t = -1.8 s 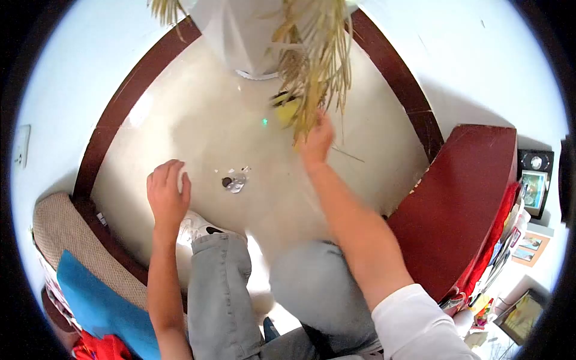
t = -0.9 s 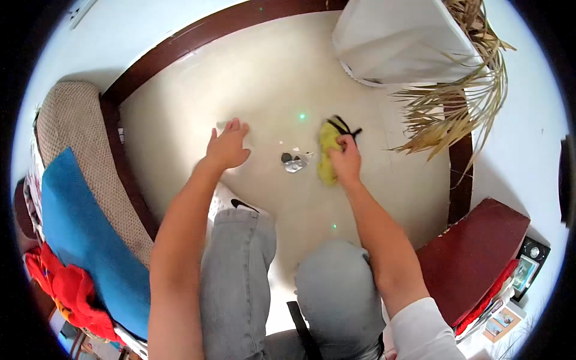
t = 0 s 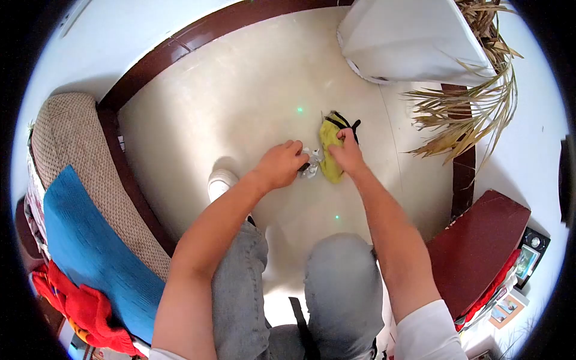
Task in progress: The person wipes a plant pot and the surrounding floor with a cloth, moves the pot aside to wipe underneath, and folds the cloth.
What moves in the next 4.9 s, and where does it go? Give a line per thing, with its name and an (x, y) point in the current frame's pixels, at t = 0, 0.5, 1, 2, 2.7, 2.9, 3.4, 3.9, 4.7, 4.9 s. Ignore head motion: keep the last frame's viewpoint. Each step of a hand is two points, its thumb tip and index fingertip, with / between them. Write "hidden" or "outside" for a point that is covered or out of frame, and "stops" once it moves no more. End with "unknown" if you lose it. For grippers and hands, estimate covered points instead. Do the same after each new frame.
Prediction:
yellow and grey cleaning cloth: (333, 147) (335, 147) (338, 152) (340, 137) (342, 167) (340, 152) (357, 149) stops
silver pill blister pack: (311, 168) (311, 168) (314, 167) (365, 179) (356, 162) (304, 137) (309, 167) (313, 190) stops
black round cap: (303, 166) (293, 154) hidden hidden hidden (297, 157) stops
small dark brown disc: (313, 162) (313, 162) (313, 162) (313, 162) (313, 162) (313, 162) hidden hidden (366, 193) (351, 179)
left hand: (295, 169)/(302, 161) (288, 151)/(288, 156) (307, 171)/(305, 163) (352, 173)/(348, 172) (322, 162)/(329, 157) (293, 140)/(295, 132) (302, 169)/(302, 160) (308, 167)/(310, 159) (349, 188)/(350, 167) (336, 177)/(338, 165)
right hand: (331, 147)/(339, 136) (333, 148)/(339, 135) (341, 154)/(343, 141) (331, 151)/(343, 143) (339, 152)/(343, 141) (343, 152)/(345, 140) (367, 140)/(364, 140) (361, 144)/(361, 141) stops

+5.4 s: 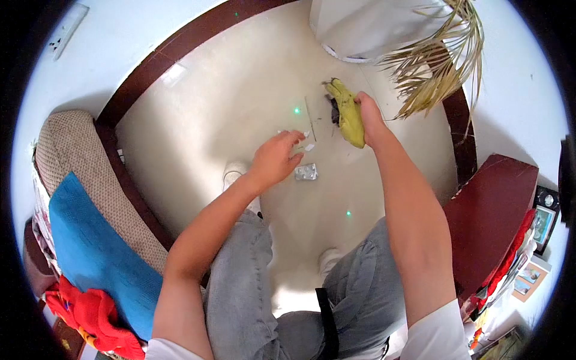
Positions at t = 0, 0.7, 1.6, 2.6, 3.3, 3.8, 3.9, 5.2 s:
yellow and grey cleaning cloth: (347, 112) (301, 92) (239, 36) (227, 52) (288, 46) (281, 44) (265, 38) (248, 86)
small dark brown disc: (305, 151) (287, 160) stops
left hand: (299, 154)/(301, 138) (270, 88)/(275, 74) outside (148, 17)/(155, 12) (244, 75)/outside (240, 26)/(245, 12) (207, 3)/(211, 1) (132, 43)/(172, 18)
right hand: (353, 95)/(339, 99) (314, 86)/(298, 89) (316, 5)/outside (306, 42)/(303, 38) outside (304, 71)/(295, 1) (317, 54)/(313, 4) (289, 81)/(303, 67)

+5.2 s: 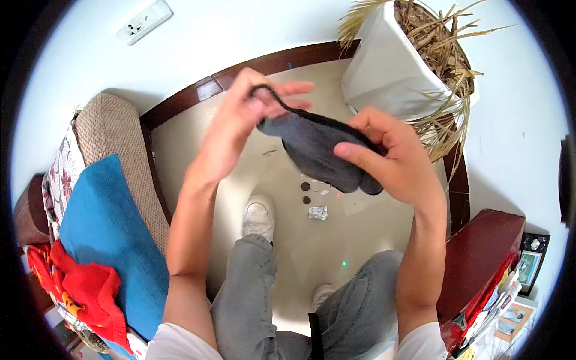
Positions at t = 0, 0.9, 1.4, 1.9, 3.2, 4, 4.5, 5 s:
yellow and grey cleaning cloth: (320, 148) (222, 105) (274, 152) (268, 92) (311, 191) (313, 205) (301, 198) (293, 203)
left hand: (263, 99)/(279, 86) (234, 114)/(216, 102) (237, 151)/(233, 107) (191, 94)/(194, 79) (267, 218)/(270, 212) (290, 216)/(289, 197) (289, 213)/(291, 191) (272, 193)/(272, 188)
right hand: (340, 150)/(346, 141) (294, 133)/(299, 96) (315, 155)/(315, 145) (342, 70)/(330, 59) (364, 226)/(364, 218) (318, 224)/(336, 197) (288, 220)/(296, 184) (290, 216)/(281, 203)

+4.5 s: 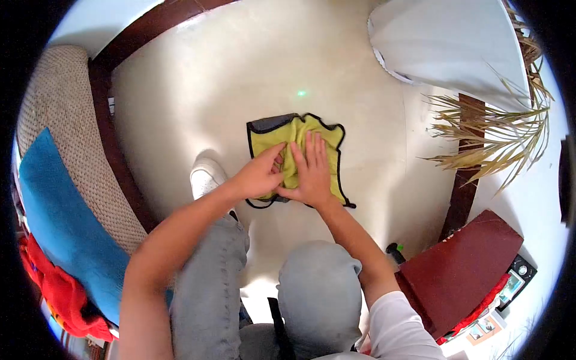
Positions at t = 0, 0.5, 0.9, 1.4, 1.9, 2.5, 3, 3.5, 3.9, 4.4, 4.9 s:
yellow and grey cleaning cloth: (297, 157) (285, 162) (283, 162) (284, 160) (286, 157) (288, 160) (301, 167) (344, 163) (292, 163) (276, 159) (273, 147)
left hand: (279, 176)/(284, 145) (258, 147)/(259, 139) (258, 151)/(261, 144) (270, 164)/(262, 150) (279, 161)/(276, 151) (291, 159)/(293, 150) (313, 155)/(305, 158) (268, 128)/(269, 134) (284, 164)/(279, 146) (253, 156)/(246, 139) (246, 143)/(244, 132)
right hand: (277, 184)/(293, 140) (280, 177)/(270, 162) (279, 176)/(275, 160) (280, 181)/(281, 153) (279, 188)/(293, 148) (274, 185)/(288, 149) (293, 170)/(292, 160) (347, 167)/(339, 139) (291, 177)/(281, 157) (284, 185)/(286, 142) (274, 160)/(271, 149)

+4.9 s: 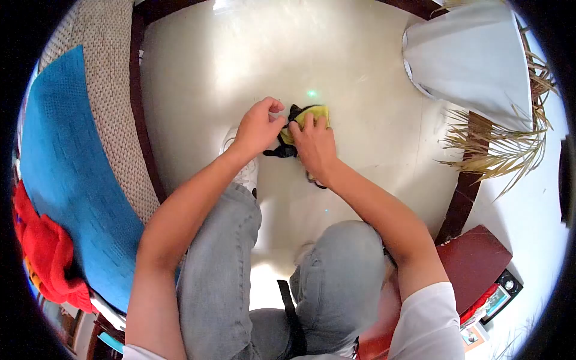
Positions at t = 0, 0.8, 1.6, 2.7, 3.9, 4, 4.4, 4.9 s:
yellow and grey cleaning cloth: (302, 128) (373, 154) outside hidden hidden hidden hidden hidden
right hand: (301, 140)/(300, 130) (380, 146)/(382, 135) (463, 357)/(473, 297) unknown

